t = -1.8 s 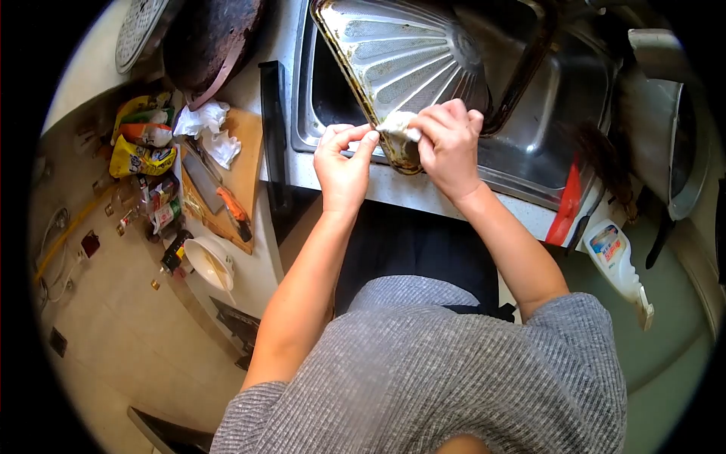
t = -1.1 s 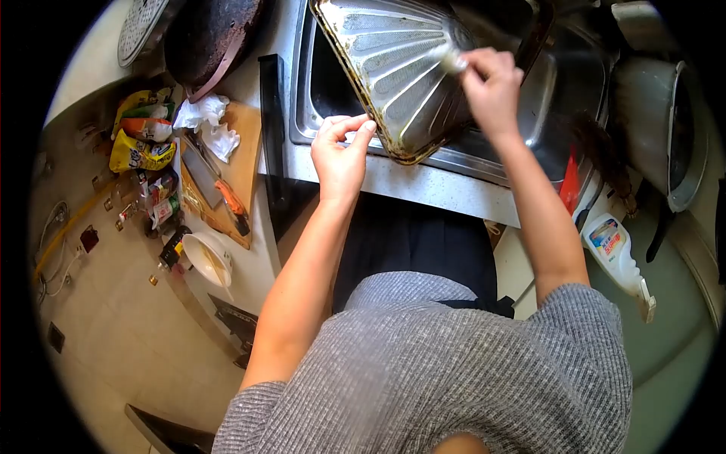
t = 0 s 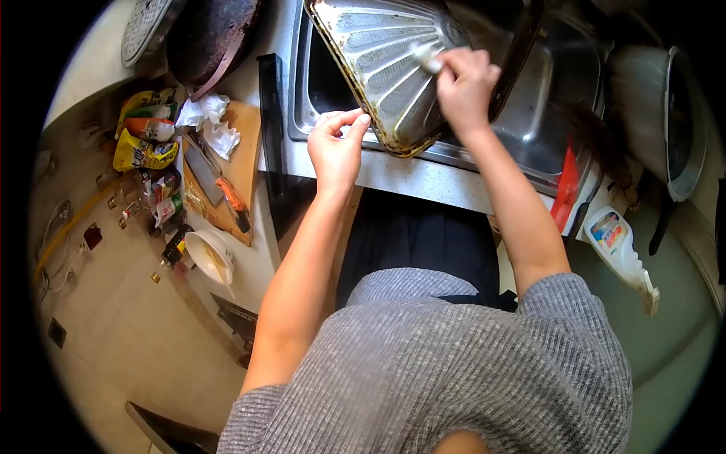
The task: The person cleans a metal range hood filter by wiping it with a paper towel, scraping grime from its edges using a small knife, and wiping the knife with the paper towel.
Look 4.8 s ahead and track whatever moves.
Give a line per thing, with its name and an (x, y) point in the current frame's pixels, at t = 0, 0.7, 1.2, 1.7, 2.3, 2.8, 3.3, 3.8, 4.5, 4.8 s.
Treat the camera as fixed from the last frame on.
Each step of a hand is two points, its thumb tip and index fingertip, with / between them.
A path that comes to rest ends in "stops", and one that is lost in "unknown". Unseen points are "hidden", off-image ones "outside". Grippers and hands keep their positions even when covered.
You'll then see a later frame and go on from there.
soiled crumpled paper towel: (429, 58) (421, 107) (402, 136) (419, 127) (394, 139) (397, 148) (463, 138) (433, 159) (392, 79) (335, 46)
left hand: (367, 118)/(362, 112) (365, 120)/(360, 114) (367, 120)/(362, 114) (367, 118)/(362, 111) (368, 119)/(363, 114) (368, 119)/(362, 114) (360, 120)/(354, 115) (378, 149)/(379, 131) (359, 135)/(344, 112) (360, 112)/(340, 84)
right hand: (444, 64)/(438, 64) (440, 111)/(435, 110) (422, 138)/(416, 134) (441, 122)/(434, 116) (415, 138)/(407, 135) (416, 148)/(409, 148) (471, 150)/(458, 144) (443, 164)/(425, 157) (414, 97)/(403, 91) (348, 53)/(348, 54)

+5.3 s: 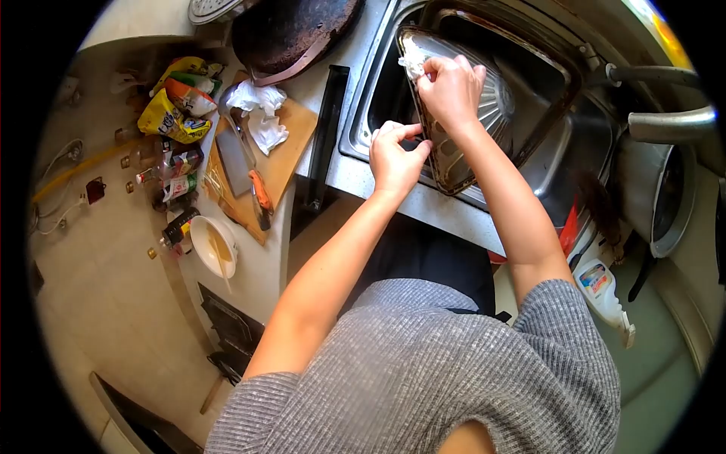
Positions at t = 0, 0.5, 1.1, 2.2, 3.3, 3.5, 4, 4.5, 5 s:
soiled crumpled paper towel: (412, 59) (433, 13) (439, 41) (502, 294) hidden hidden hidden hidden hidden
small dark-handled knife: (577, 257) (577, 257) (577, 257) (577, 257) (577, 257) (574, 269) (548, 296) (461, 176) (462, 164)
left hand: (427, 145)/(420, 133) (427, 146)/(420, 132) (428, 147)/(420, 132) (430, 152)/(394, 113) (385, 169)/(354, 144) (399, 172)/(374, 142) (407, 131)/(400, 117) (418, 128)/(414, 119) (424, 128)/(417, 121)
right hand: (425, 73)/(427, 73) (436, 8)/(441, 14) (445, 50)/(441, 48) (506, 298)/(504, 295) (566, 282)/(581, 272) (564, 289)/(579, 282) (537, 313)/(549, 302) (474, 207)/(475, 195) (476, 187)/(479, 175)

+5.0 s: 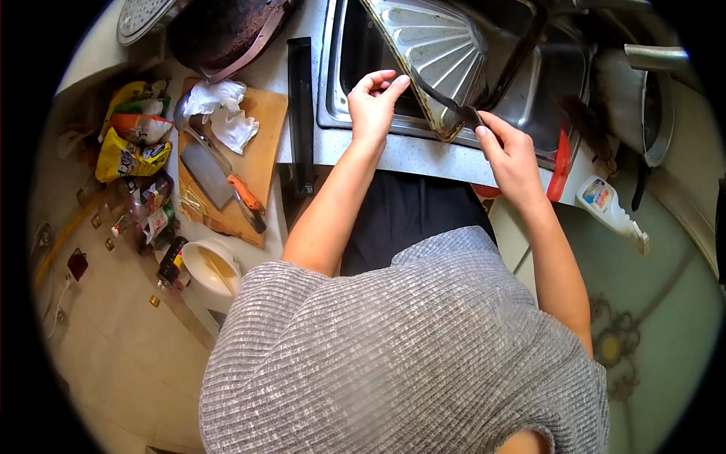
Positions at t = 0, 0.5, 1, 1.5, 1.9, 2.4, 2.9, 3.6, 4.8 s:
small dark-handled knife: (456, 108) (459, 110) (466, 106) (463, 100) (462, 102) (458, 93) (452, 88) (439, 89) (464, 126)
right hand: (482, 127)/(480, 115) (485, 128)/(484, 116) (490, 126)/(488, 115) (486, 118)/(485, 111) (484, 121)/(484, 114) (480, 116)/(479, 106) (474, 109)/(474, 98) (457, 112)/(460, 105) (489, 151)/(487, 140)

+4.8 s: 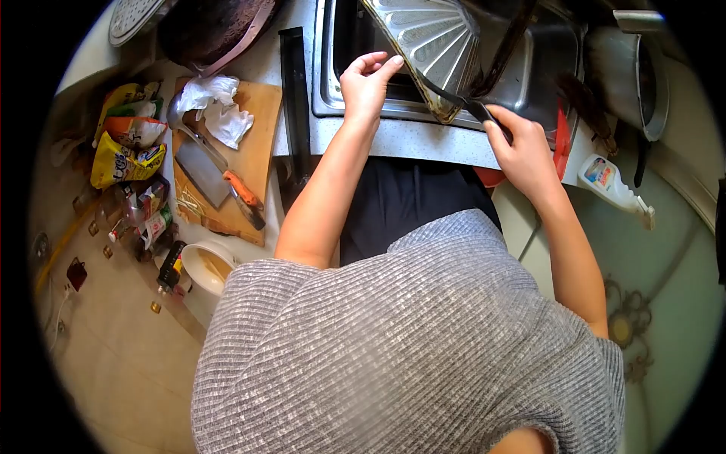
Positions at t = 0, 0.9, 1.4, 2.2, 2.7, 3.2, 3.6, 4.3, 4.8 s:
small dark-handled knife: (463, 103) (472, 105) (480, 104) (498, 59) (494, 68) (499, 66) (489, 78) (505, 69) (498, 69)
right hand: (490, 124)/(488, 115) (493, 119)/(493, 126) (500, 116)/(499, 108) (532, 76)/(520, 62) (535, 92)/(515, 71) (535, 94)/(517, 71) (524, 99)/(509, 82) (531, 90)/(524, 77) (520, 75)/(521, 71)

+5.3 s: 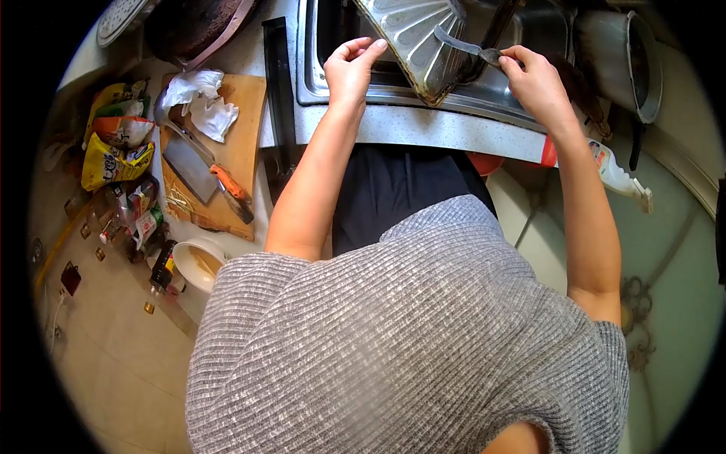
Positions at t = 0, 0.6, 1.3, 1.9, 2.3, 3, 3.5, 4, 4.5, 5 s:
small dark-handled knife: (480, 51) (463, 70) (484, 45) (463, 67) (478, 60) (488, 48) (486, 48) stops
right hand: (504, 56)/(503, 56) (490, 76)/(492, 79) (506, 52)/(508, 50) (484, 76)/(490, 77) (500, 72)/(502, 70) (506, 58)/(510, 55) (504, 61)/(507, 58) stops

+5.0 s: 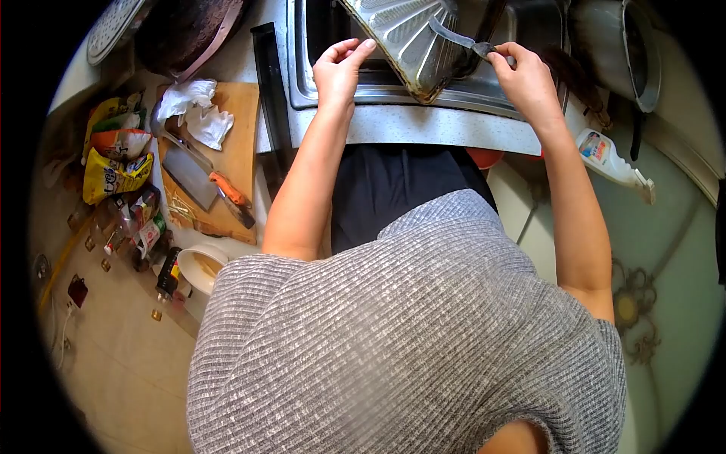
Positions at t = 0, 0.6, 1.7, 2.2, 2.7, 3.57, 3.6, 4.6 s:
small dark-handled knife: (473, 45) (453, 74) (465, 54) (465, 69) (460, 73) (429, 106) (429, 107) (477, 76)
white crumpled paper towel: (186, 96) (186, 96) (186, 96) (186, 96) (187, 96) (371, 68) (373, 68) (388, 78)
left hand: (373, 44)/(360, 41) (373, 44)/(359, 41) (372, 44)/(359, 42) (334, 56)/(315, 46) (173, 98)/(167, 116) (360, 65)/(370, 51) (364, 66)/(372, 54) (381, 66)/(382, 62)
right hand: (493, 54)/(497, 51) (473, 88)/(477, 84) (479, 66)/(486, 67) (484, 86)/(471, 80) (482, 97)/(470, 90) (460, 139)/(460, 120) (460, 140)/(460, 121) (496, 99)/(495, 79)

